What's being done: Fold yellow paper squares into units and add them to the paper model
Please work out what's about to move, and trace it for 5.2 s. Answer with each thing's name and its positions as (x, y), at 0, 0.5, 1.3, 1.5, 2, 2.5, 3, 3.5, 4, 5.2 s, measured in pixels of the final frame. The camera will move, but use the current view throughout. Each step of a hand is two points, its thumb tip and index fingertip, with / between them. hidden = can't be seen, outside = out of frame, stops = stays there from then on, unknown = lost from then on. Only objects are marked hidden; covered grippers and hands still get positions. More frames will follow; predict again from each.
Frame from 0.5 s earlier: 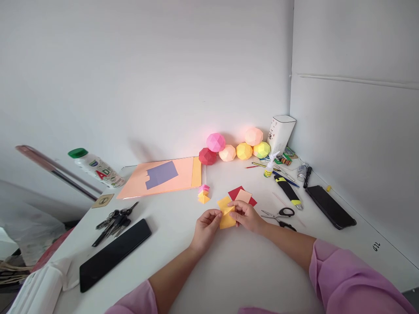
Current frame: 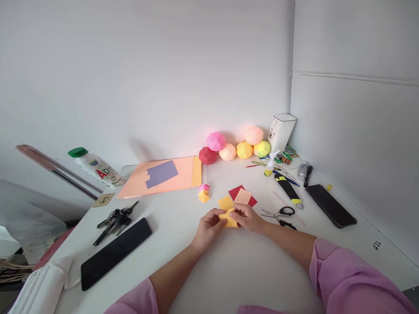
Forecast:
left hand: (226, 219)/(225, 213) (231, 224)/(228, 213) (226, 221)/(226, 211) (226, 220)/(226, 209) (227, 219)/(228, 211) (226, 217)/(230, 218) (227, 218)/(229, 223) (227, 218)/(229, 223) (226, 218)/(228, 224) (226, 218)/(225, 223)
right hand: (230, 214)/(235, 218) (230, 215)/(234, 216) (228, 219)/(233, 220) (229, 219)/(235, 219) (230, 215)/(237, 218) (230, 215)/(231, 209) (231, 215)/(231, 213) (231, 213)/(234, 212) (232, 213)/(230, 214) (229, 218)/(231, 221)

